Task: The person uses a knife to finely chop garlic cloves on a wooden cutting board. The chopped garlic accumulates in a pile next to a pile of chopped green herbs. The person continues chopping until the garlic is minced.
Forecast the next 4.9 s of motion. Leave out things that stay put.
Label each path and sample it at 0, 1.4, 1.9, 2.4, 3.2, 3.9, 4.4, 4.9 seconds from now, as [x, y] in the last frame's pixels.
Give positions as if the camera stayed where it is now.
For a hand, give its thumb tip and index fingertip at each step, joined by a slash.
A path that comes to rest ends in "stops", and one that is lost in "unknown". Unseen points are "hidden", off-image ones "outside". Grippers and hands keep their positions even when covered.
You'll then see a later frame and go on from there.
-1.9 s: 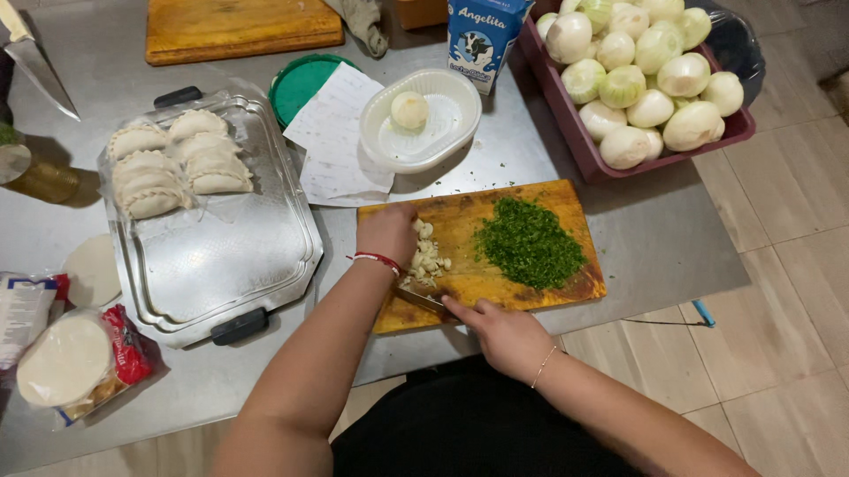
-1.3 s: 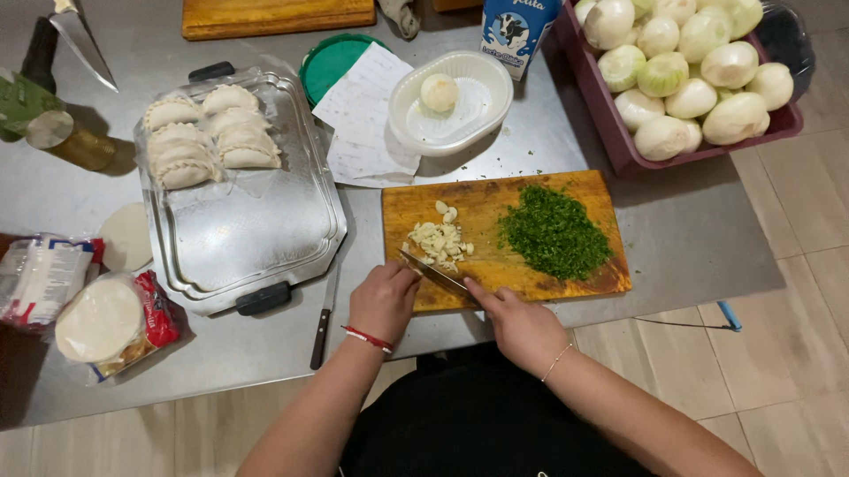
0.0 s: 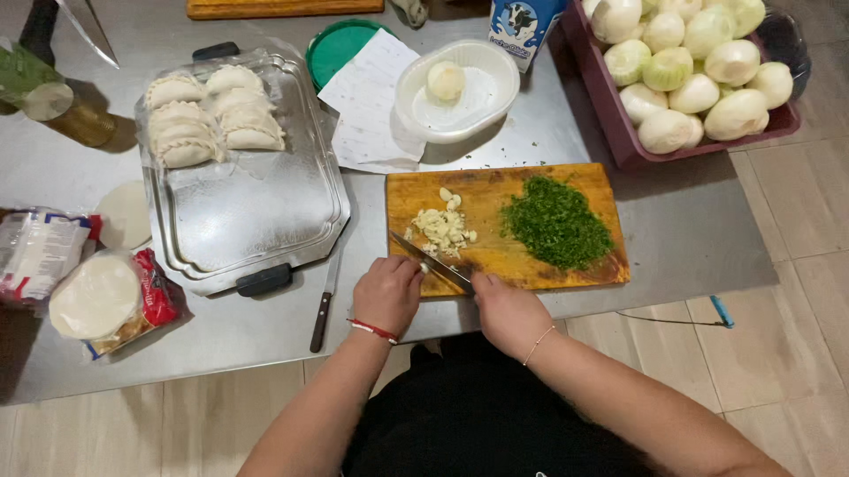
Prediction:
right hand: [481, 301]/[483, 297] [488, 302]/[487, 301] [488, 305]/[486, 301] [495, 306]/[486, 301] [491, 303]/[490, 300] [491, 305]/[488, 303] [494, 310]/[486, 303] [485, 319]/[484, 309]

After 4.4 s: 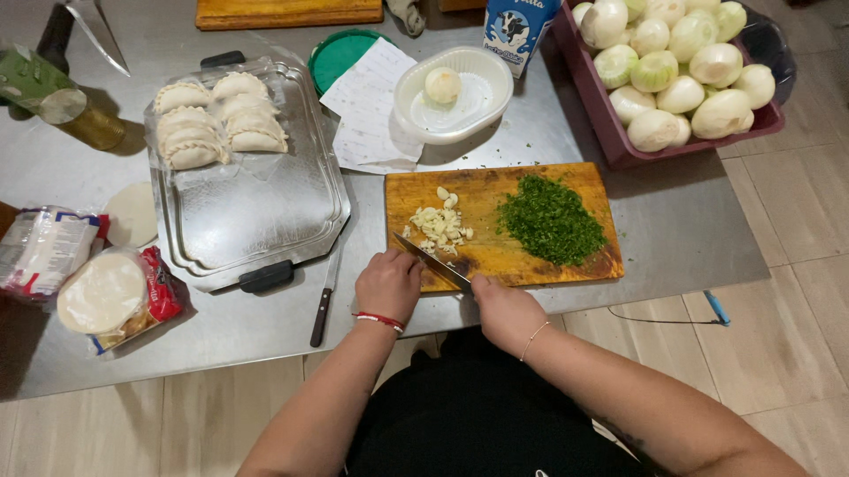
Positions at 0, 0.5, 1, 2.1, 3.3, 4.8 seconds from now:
peeled garlic clove: [442, 192] [442, 192] [442, 192] hidden [417, 256] hidden
left hand: [419, 267]/[414, 267] [417, 264]/[411, 266] [418, 267]/[411, 270] [434, 191]/[439, 190] [414, 262]/[411, 260] [421, 266]/[418, 234]
right hand: [491, 305]/[484, 298] [482, 314]/[482, 304] [485, 307]/[483, 301] [488, 297]/[488, 293] [477, 294]/[478, 292] [477, 293]/[468, 289]

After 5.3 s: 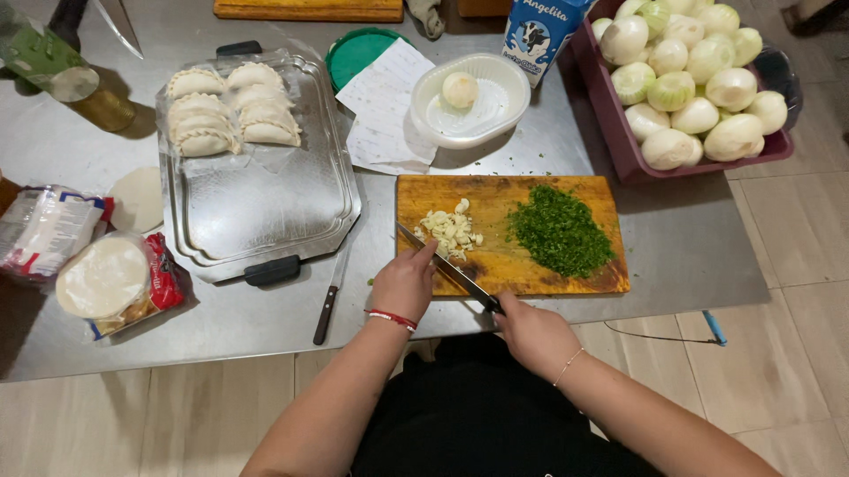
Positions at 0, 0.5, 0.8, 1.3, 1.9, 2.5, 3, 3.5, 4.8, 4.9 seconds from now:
left hand: [431, 271]/[434, 245] [430, 272]/[425, 272] stops

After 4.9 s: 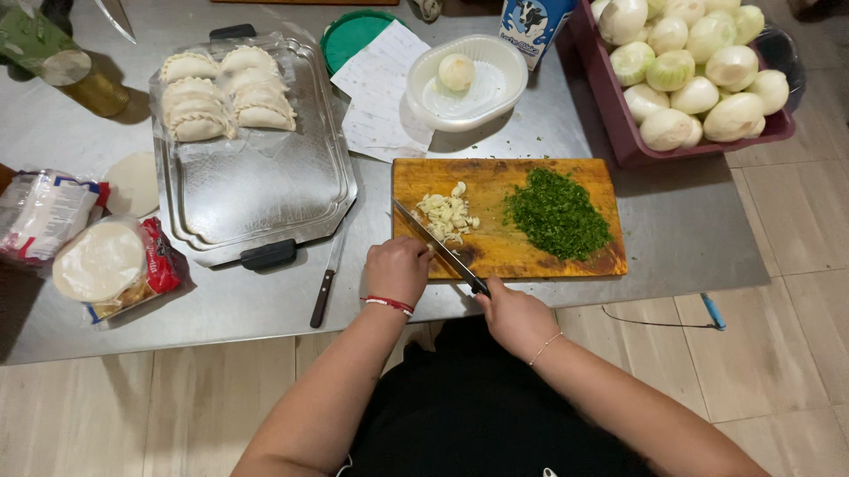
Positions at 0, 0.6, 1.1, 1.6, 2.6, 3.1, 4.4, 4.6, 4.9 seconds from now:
black-handled kitchen knife: [443, 248] [437, 248] [435, 248] [434, 246] [434, 250] [433, 249] [459, 258] [448, 242] [442, 243]
peeled garlic clove: [456, 192] [456, 192] [456, 192] [456, 192] [456, 192] [456, 192] [428, 237] [424, 244] [427, 245]
left hand: [428, 255]/[424, 255] [427, 255]/[422, 257] [427, 255]/[421, 257] [425, 256]/[421, 256] [424, 256]/[420, 257] [422, 257]/[417, 260] [442, 211]/[428, 206] [426, 254]/[415, 245] [427, 256]/[420, 246]

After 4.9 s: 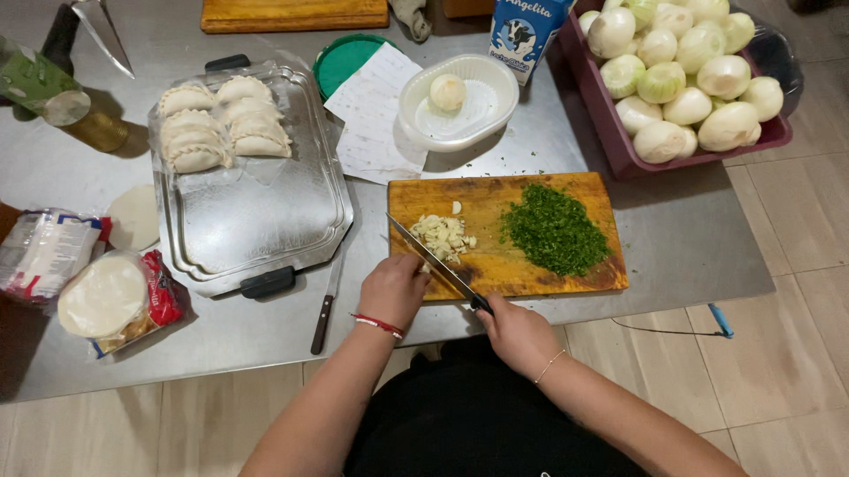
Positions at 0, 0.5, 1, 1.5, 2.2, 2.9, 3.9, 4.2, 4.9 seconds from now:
black-handled kitchen knife: [439, 265] [442, 267] [448, 265] [450, 268] [490, 275] [443, 270] stops
peeled garlic clove: [424, 268] [429, 268] [425, 265] [420, 262] [406, 254] [421, 259] hidden hidden hidden
left hand: [425, 278]/[418, 268] [425, 275]/[425, 269] [421, 262]/[418, 263] [421, 269]/[416, 262] [404, 262]/[401, 253] [419, 266]/[415, 264] stops
right hand: [480, 316]/[494, 318] [483, 318]/[496, 321] [488, 313]/[500, 318] [489, 316]/[501, 320] [540, 313]/[547, 308] [491, 327]/[476, 292] stops

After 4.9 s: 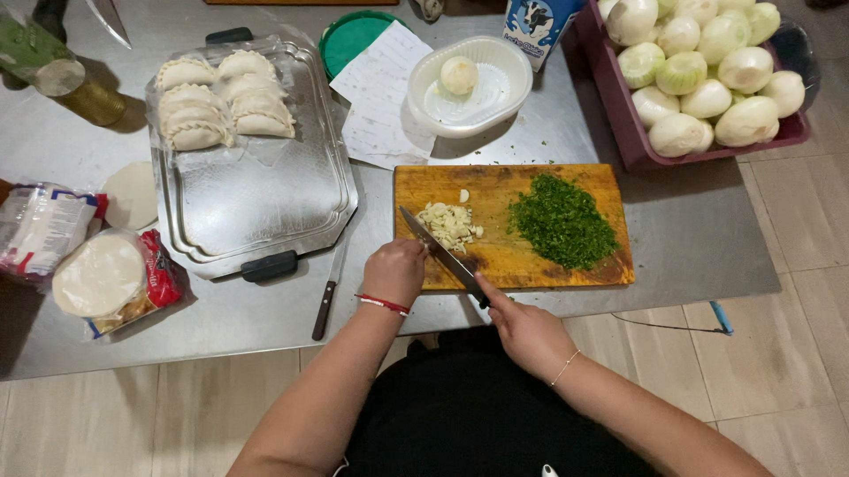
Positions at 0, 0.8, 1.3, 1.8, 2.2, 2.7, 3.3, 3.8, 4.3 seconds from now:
black-handled kitchen knife: [446, 257] [444, 256] [445, 256] [444, 256] [446, 254] [445, 257] [449, 255] [458, 245] [470, 278]
left hand: [421, 252]/[419, 257] [419, 252]/[417, 255] [422, 251]/[416, 257] [421, 249]/[415, 257] [421, 251]/[414, 256] [423, 249]/[415, 254] [420, 248]/[416, 252] [421, 236]/[415, 235] [464, 195]/[460, 196]
right hand: [494, 315]/[481, 279] [493, 317]/[481, 282] [495, 317]/[481, 278] [492, 316]/[478, 277] [496, 312]/[480, 272] [490, 314]/[476, 277] [497, 312]/[482, 273] [511, 306]/[492, 265] [506, 314]/[485, 280]

